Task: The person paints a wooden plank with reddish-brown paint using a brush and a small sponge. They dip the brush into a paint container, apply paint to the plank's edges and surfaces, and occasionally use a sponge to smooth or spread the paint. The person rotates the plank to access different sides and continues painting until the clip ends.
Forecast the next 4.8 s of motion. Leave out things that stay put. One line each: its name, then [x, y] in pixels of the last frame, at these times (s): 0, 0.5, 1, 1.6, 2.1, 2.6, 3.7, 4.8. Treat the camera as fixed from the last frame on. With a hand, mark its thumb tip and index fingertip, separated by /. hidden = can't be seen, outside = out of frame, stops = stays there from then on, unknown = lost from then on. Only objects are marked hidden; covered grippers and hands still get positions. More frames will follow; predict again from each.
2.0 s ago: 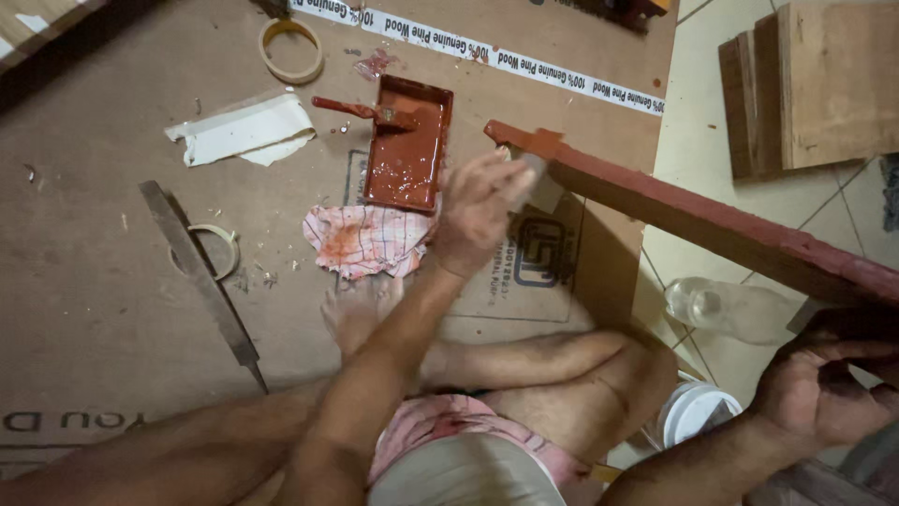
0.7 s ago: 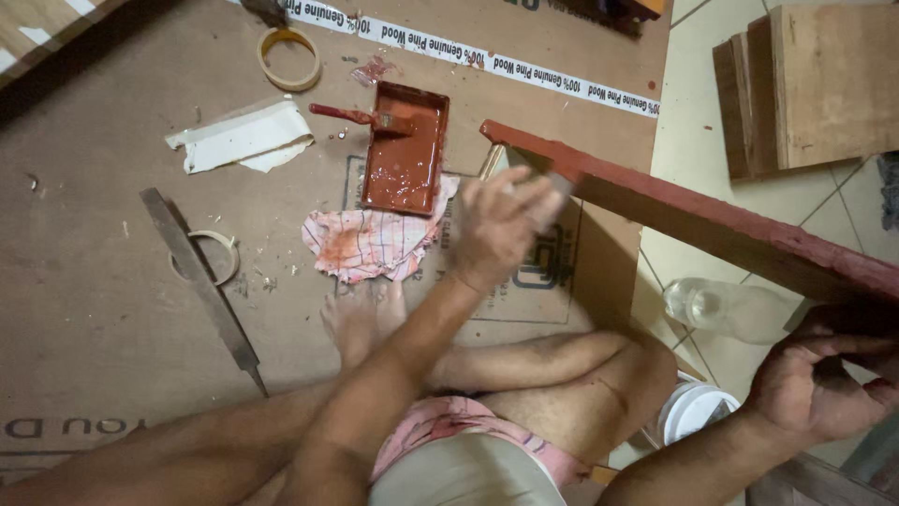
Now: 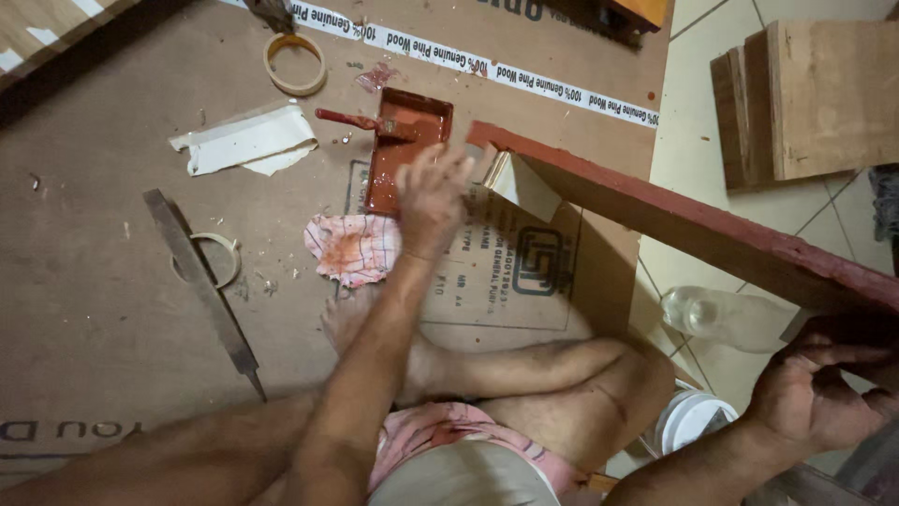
wooden panel with white face and red-brown edges: [695, 228] [721, 244] [724, 301] [633, 290] [628, 294] [675, 298] [753, 298] [832, 353]
small flat orange and grey paint scraper: [478, 152] [452, 130] [453, 128] [457, 176] [463, 196] [539, 239] [747, 339] [663, 287]
left hand: [451, 176]/[471, 157] [448, 173]/[454, 153] [438, 140]/[439, 134] [440, 177]/[436, 167] [452, 198]/[444, 192] [528, 243]/[516, 232] [726, 351]/[706, 324] [645, 311]/[640, 284]
right hand: [895, 368]/[875, 378] outside/[887, 379] [832, 398]/[831, 374] [759, 409]/[745, 395] [754, 426]/[739, 407] [791, 405]/[767, 366] [794, 382]/[789, 337] [842, 400]/[829, 335]

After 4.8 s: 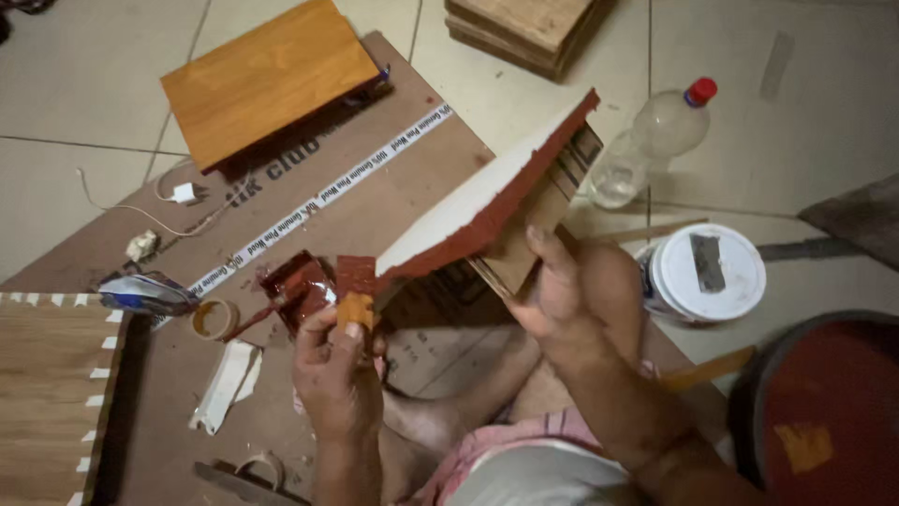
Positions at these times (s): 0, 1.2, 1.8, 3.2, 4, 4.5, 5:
wooden panel with white face and red-brown edges: [506, 204] [426, 236] [423, 238] stops
small flat orange and grey paint scraper: [355, 295] [413, 310] [469, 278] [426, 297] [449, 329] [456, 310] [441, 308]
left hand: [353, 327]/[339, 311] [385, 336]/[395, 320] [454, 312]/[439, 298] [410, 323]/[393, 310] [434, 349]/[417, 334] [448, 331]/[430, 318] [435, 342]/[415, 324]
right hand: [534, 233]/[508, 186] [534, 228]/[513, 213] [539, 234]/[498, 218] [525, 237]/[494, 218] [537, 230]/[509, 211] [532, 231]/[503, 208] [521, 239]/[493, 215]

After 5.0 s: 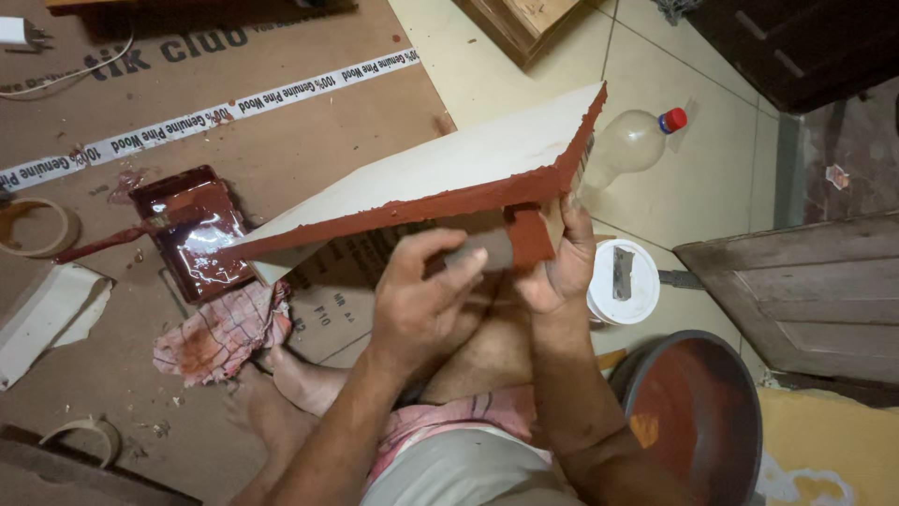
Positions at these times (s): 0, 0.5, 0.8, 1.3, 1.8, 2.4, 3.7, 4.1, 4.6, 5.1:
wooden panel with white face and red-brown edges: [457, 177] [457, 177] [457, 176] [459, 179] [461, 178] [438, 158] [462, 119] [470, 120] [475, 114] [476, 116]
small flat orange and grey paint scraper: [506, 249] [508, 255] [500, 270] [508, 235] [511, 237] [106, 253] [236, 234] [194, 245] [258, 230] [221, 239]
left hand: [479, 284]/[481, 260] [482, 291]/[479, 270] [477, 289]/[472, 271] [479, 263]/[478, 245] [480, 271]/[478, 254] [145, 270]/[95, 254] [230, 255]/[222, 238] [183, 271]/[186, 258] [224, 237]/[233, 226] [193, 247]/[194, 241]
right hand: [572, 199]/[548, 169] [577, 202]/[555, 169] [584, 196]/[559, 170] [583, 199]/[558, 171] [583, 197]/[561, 169] [602, 163]/[582, 156] [636, 124]/[629, 124] [642, 129]/[623, 125] [649, 122]/[630, 121] [643, 122]/[638, 123]

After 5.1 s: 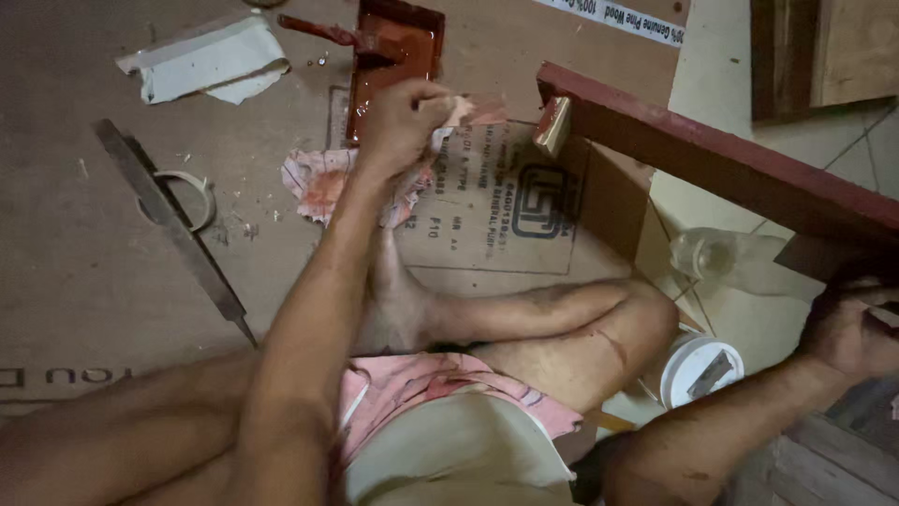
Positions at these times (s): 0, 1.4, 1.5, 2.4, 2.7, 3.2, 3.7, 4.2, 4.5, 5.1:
small flat orange and grey paint scraper: [475, 111] [491, 115] [490, 121] [518, 109] [518, 110] [518, 121] [495, 127] [498, 151] [508, 133] [521, 134]
left hand: [451, 100]/[448, 94] [473, 103]/[467, 92] [470, 106]/[468, 98] [501, 83]/[501, 78] [499, 94]/[501, 89] [497, 102]/[498, 94] [475, 109]/[475, 104] [481, 134]/[480, 129] [484, 116]/[484, 112] [494, 116]/[494, 116]

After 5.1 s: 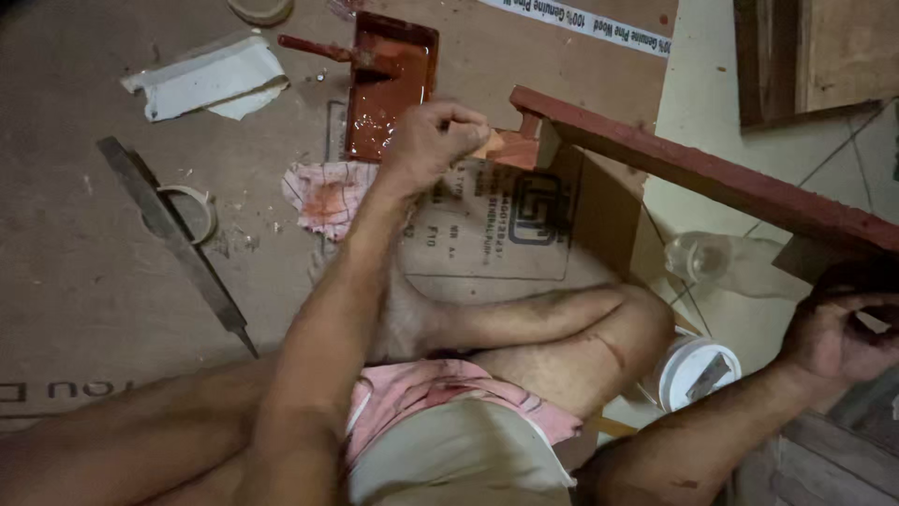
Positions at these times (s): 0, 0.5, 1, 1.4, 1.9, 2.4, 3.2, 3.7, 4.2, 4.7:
wooden panel with white face and red-brown edges: [716, 177] [714, 182] [748, 237] [754, 236] [765, 249] [822, 223] outside [849, 197] [836, 225] [763, 244]
small flat orange and grey paint scraper: [506, 148] [488, 146] [413, 80] [475, 86] [485, 91] [821, 196] outside outside [841, 295] outside
left hand: [479, 131]/[480, 131] [460, 132]/[461, 129] [409, 93]/[402, 73] [461, 112]/[454, 84] [466, 114]/[461, 90] [750, 274]/[796, 254] [871, 281]/outside [865, 274]/outside [764, 323]/[834, 339] outside
right hand: outside/[897, 337] outside/[892, 321] outside outside outside outside [845, 284]/[835, 226] [788, 268]/[845, 266] [830, 265]/[830, 223] [755, 271]/[754, 226]

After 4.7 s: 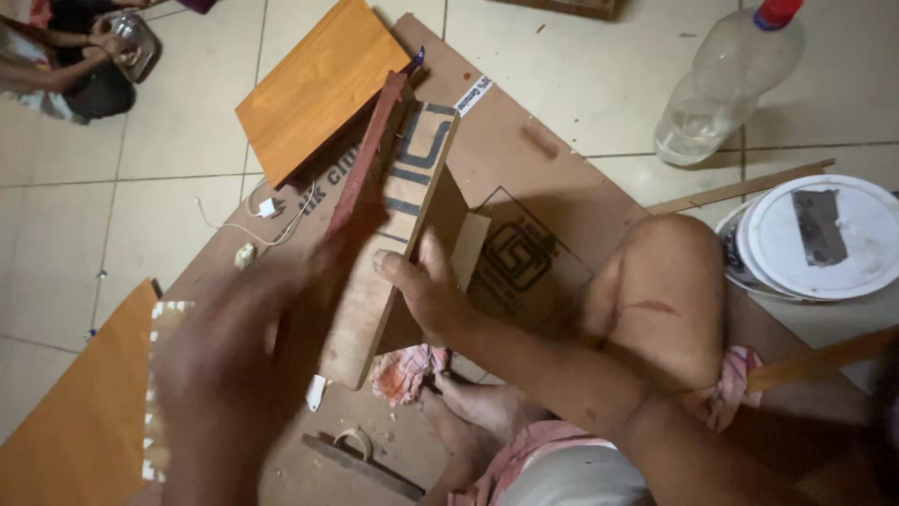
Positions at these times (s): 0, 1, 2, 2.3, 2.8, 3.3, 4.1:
wooden panel with white face and red-brown edges: [391, 232] [369, 255] [373, 253] [371, 245] [366, 251] [364, 249] [353, 257]
small flat orange and grey paint scraper: [354, 239] hidden hidden hidden hidden hidden [255, 304]
left hand: [317, 288]/[311, 277] [371, 129]/[361, 133] [328, 257]/[322, 250] [340, 267]/[320, 262] [301, 357]/[286, 349] [307, 340]/[287, 331] [274, 338]/[238, 312]
right hand: [386, 259]/[388, 224] [365, 279]/[364, 269] [364, 280]/[369, 252] [369, 276]/[372, 248] [370, 277]/[370, 252] [374, 278]/[374, 246] [361, 303]/[362, 260]

